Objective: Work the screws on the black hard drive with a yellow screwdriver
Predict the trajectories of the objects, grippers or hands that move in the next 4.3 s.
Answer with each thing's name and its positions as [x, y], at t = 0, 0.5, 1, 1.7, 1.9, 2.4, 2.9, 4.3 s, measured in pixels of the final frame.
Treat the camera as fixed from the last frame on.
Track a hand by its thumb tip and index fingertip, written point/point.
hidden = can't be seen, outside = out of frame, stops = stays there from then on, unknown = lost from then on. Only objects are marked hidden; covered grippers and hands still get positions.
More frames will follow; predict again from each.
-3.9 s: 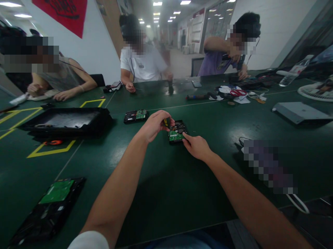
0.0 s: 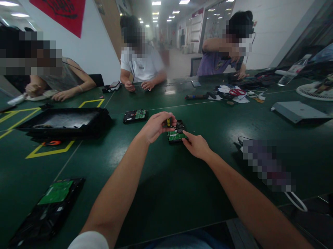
right hand: [184, 138]/[183, 131] [156, 138]/[156, 142] [157, 135]/[160, 138] [168, 134]/[169, 139] [189, 127]/[188, 128] [186, 134]/[186, 134] stops

